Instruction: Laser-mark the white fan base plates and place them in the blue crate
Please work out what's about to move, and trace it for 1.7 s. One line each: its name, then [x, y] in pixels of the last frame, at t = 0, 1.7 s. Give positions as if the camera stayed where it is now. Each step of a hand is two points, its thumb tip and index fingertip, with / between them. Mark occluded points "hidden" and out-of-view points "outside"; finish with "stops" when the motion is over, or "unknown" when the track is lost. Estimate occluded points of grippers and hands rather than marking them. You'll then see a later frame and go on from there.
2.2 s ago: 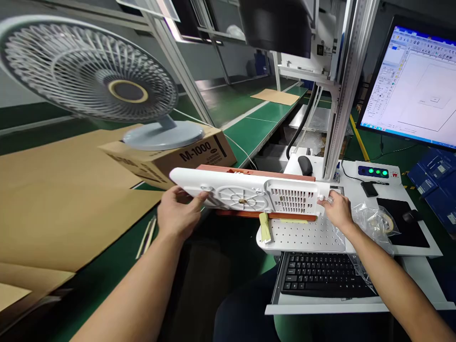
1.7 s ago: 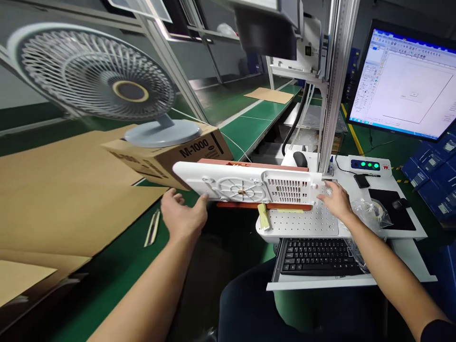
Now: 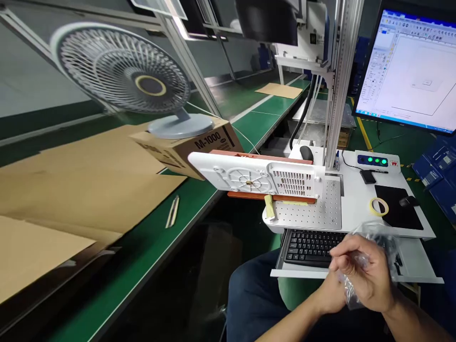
clear plastic bag: [367, 258] [320, 268]
right hand: [334, 262]/[331, 258] [332, 266]/[331, 241]

